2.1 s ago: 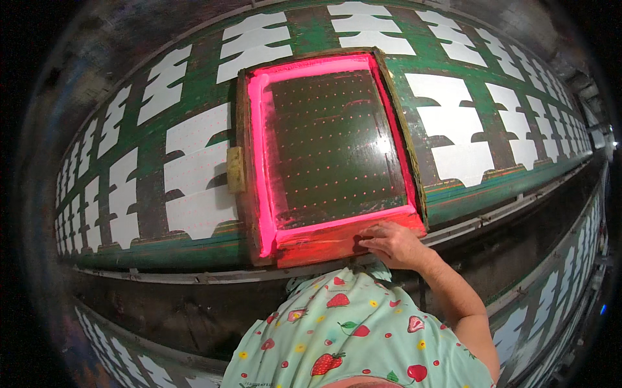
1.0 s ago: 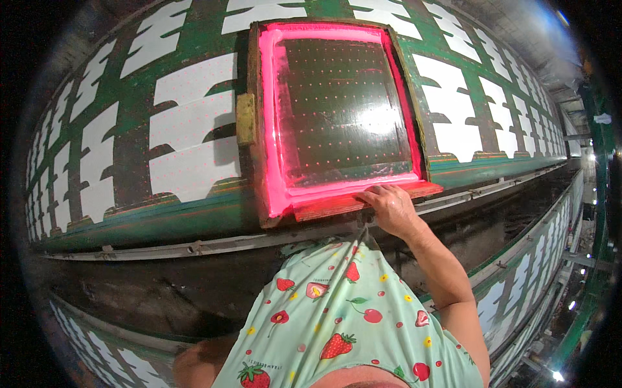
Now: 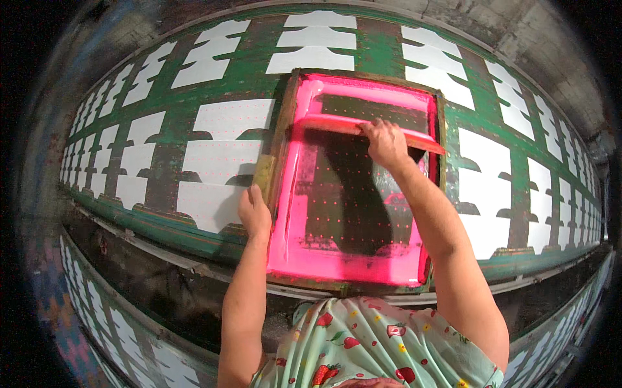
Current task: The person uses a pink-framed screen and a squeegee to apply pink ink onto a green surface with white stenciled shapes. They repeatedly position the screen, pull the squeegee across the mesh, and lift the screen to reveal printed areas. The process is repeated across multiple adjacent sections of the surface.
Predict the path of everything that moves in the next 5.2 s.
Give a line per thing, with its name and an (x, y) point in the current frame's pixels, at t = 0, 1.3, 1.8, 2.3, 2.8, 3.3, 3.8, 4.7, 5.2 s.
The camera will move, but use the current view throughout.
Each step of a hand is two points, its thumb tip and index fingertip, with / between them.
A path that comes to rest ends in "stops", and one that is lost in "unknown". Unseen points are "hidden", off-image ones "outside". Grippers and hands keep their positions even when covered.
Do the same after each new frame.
wooden printing screen with pink-edged mesh: (356, 178) (359, 177) (360, 182) (367, 172) (433, 168) (465, 186) (468, 192) (476, 199) (478, 196)
red ink-stained squeegee: (371, 131) (364, 235) (353, 279) (333, 232) (333, 232) (333, 232) (333, 232) (477, 262) (481, 244)
left hand: (254, 184)/(256, 188) (262, 174)/(251, 181) (276, 182)/(261, 177) (271, 163)/(260, 154) (326, 166)/(311, 152) (420, 199)/(407, 188) (427, 204)/(416, 198) (428, 198)/(412, 189) (427, 202)/(414, 191)
right hand: (372, 137)/(364, 127) (363, 240)/(357, 231) (337, 292)/(343, 273) (422, 252)/(438, 239) (475, 247)/(491, 231) (502, 253)/(514, 243) (507, 255)/(517, 243) (489, 273)/(483, 263) (489, 255)/(487, 243)

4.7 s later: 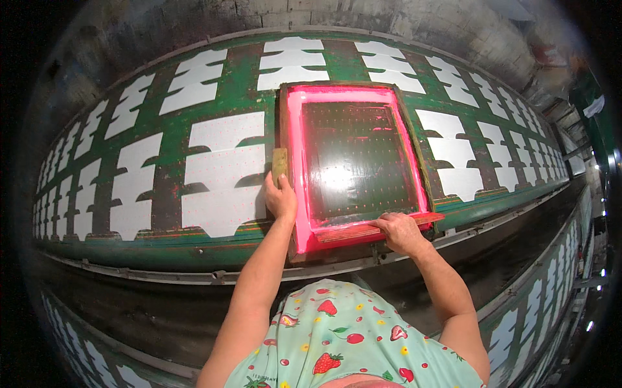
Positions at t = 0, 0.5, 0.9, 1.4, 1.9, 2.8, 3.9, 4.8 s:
wooden printing screen with pink-edged mesh: (354, 165) (354, 161) (352, 158) (348, 159) (349, 161) (354, 164) (355, 165) (412, 151)
red ink-stained squeegee: (379, 228) (376, 208) (357, 138) (349, 102) (354, 124) (371, 231) (363, 247) (363, 247)
left hand: (281, 174)/(270, 172) (283, 178)/(272, 173) (272, 183)/(268, 179) (268, 186)/(265, 187) (268, 180)/(268, 187) (285, 171)/(266, 179) (274, 179)/(266, 182) (346, 161)/(335, 158)
right hand: (386, 232)/(374, 223) (379, 212)/(369, 200) (361, 139)/(351, 130) (353, 102)/(345, 95) (358, 124)/(351, 118) (366, 244)/(367, 229) (427, 216)/(422, 214) (465, 201)/(462, 197)

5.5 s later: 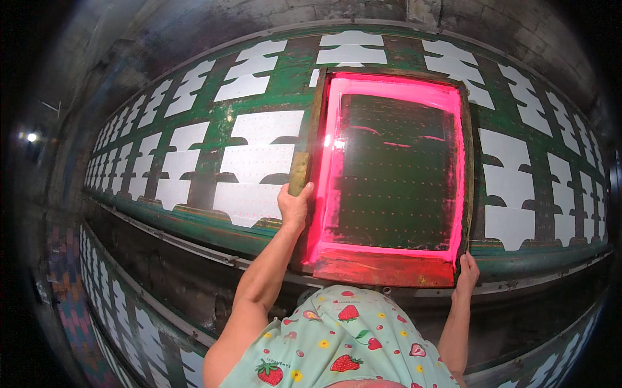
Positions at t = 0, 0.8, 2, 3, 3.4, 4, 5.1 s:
red ink-stained squeegee: (385, 269) (398, 257) (405, 132) (404, 138) (405, 215) (388, 252) (376, 271)
left hand: (311, 183)/(304, 181) (321, 183)/(313, 182) (296, 190)/(292, 186) (294, 187)/(295, 186) (302, 180)/(298, 176) (318, 179)/(303, 174) (307, 183)/(300, 184)
right hand: (464, 255)/(465, 250) (402, 273)/(391, 256) (404, 132)/(395, 123) (406, 134)/(397, 132) (402, 219)/(393, 213) (377, 282)/(383, 262) (457, 260)/(458, 254)

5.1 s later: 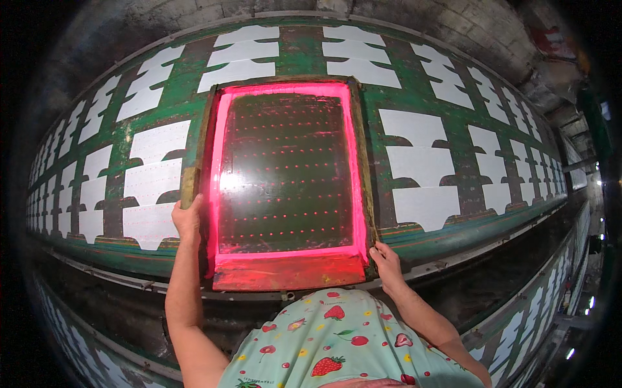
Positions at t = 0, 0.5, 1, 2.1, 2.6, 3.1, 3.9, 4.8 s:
wooden printing screen with pink-edged mesh: (286, 178) (311, 168) (400, 168) (417, 169) (419, 173) (419, 172) (409, 167) (419, 173)
red ink-stained squeegee: (290, 274) (290, 274) (290, 274) (411, 240) (431, 238) (418, 183) (401, 99) (429, 200)
left hand: (200, 195)/(194, 197) (212, 189)/(206, 189) (321, 185)/(309, 182) (360, 185)/(340, 184) (361, 180)/(345, 175) (348, 187)/(341, 179) (341, 195)/(338, 192) (345, 183)/(335, 180)
right hand: (370, 249)/(371, 243) (397, 239)/(398, 230) (455, 227)/(453, 223) (446, 251)/(438, 241) (447, 247)/(435, 237) (435, 188)/(425, 175) (414, 99)/(403, 91) (440, 203)/(429, 197)

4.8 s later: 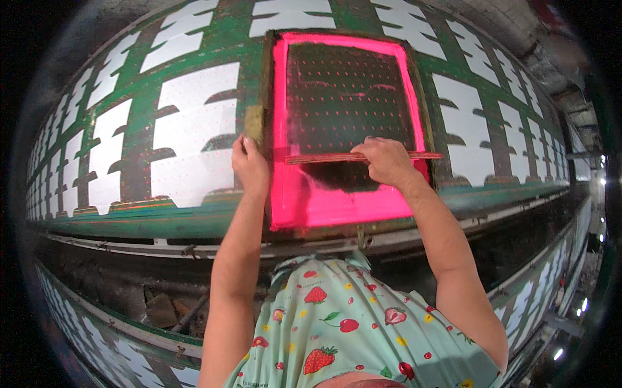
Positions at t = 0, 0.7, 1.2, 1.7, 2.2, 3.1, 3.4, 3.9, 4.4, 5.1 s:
wooden printing screen with pink-edged mesh: (348, 124) (349, 126) (354, 126) (352, 125) (388, 119) (463, 135) (470, 134) (463, 135) (469, 140) (464, 133)
red ink-stained squeegee: (365, 157) (366, 221) (367, 220) (367, 220) (367, 220) (367, 220) (367, 220) (473, 198) (484, 205) (459, 113)
left hand: (248, 138)/(245, 137) (260, 134)/(242, 133) (250, 135)/(238, 136) (254, 142)/(244, 142) (278, 130)/(267, 127) (418, 139)/(408, 133) (417, 139)/(408, 135) (421, 137)/(406, 133) (422, 134)/(406, 125) (416, 140)/(405, 133)
right hand: (372, 160)/(358, 153) (368, 237)/(369, 213) (426, 198)/(426, 189) (437, 190)/(428, 193) (458, 184)/(450, 182) (495, 186)/(491, 187) (497, 194)/(502, 183) (483, 206)/(477, 194) (483, 208)/(476, 196) (463, 117)/(456, 107)

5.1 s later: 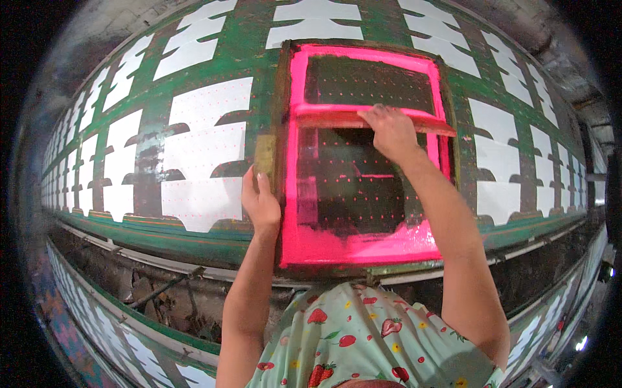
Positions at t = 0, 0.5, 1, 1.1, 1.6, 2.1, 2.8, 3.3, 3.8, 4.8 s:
wooden printing screen with pink-edged mesh: (367, 153) (359, 147) (363, 151) (366, 151) (371, 157) (371, 159) (377, 156) (374, 156) (404, 155) (496, 165)
red ink-stained squeegee: (375, 121) (374, 57) (376, 75) (377, 89) (383, 200) (375, 253) (382, 259) stops
left hand: (261, 174)/(256, 164) (255, 180)/(256, 174) (253, 178)/(256, 172) (253, 176)/(257, 170) (261, 166)/(256, 158) (274, 157)/(254, 152) (267, 163)/(257, 160) (268, 167)/(260, 167) (284, 165)/(273, 159) (452, 174)/(442, 168)
right hand: (377, 127)/(364, 113) (375, 58)/(361, 48) (375, 76)/(365, 70) (377, 92)/(368, 87) (382, 206)/(373, 197) (364, 267)/(364, 249) (446, 234)/(443, 227) (451, 227)/(445, 228) (474, 227)/(466, 224) (518, 221)/(516, 215)

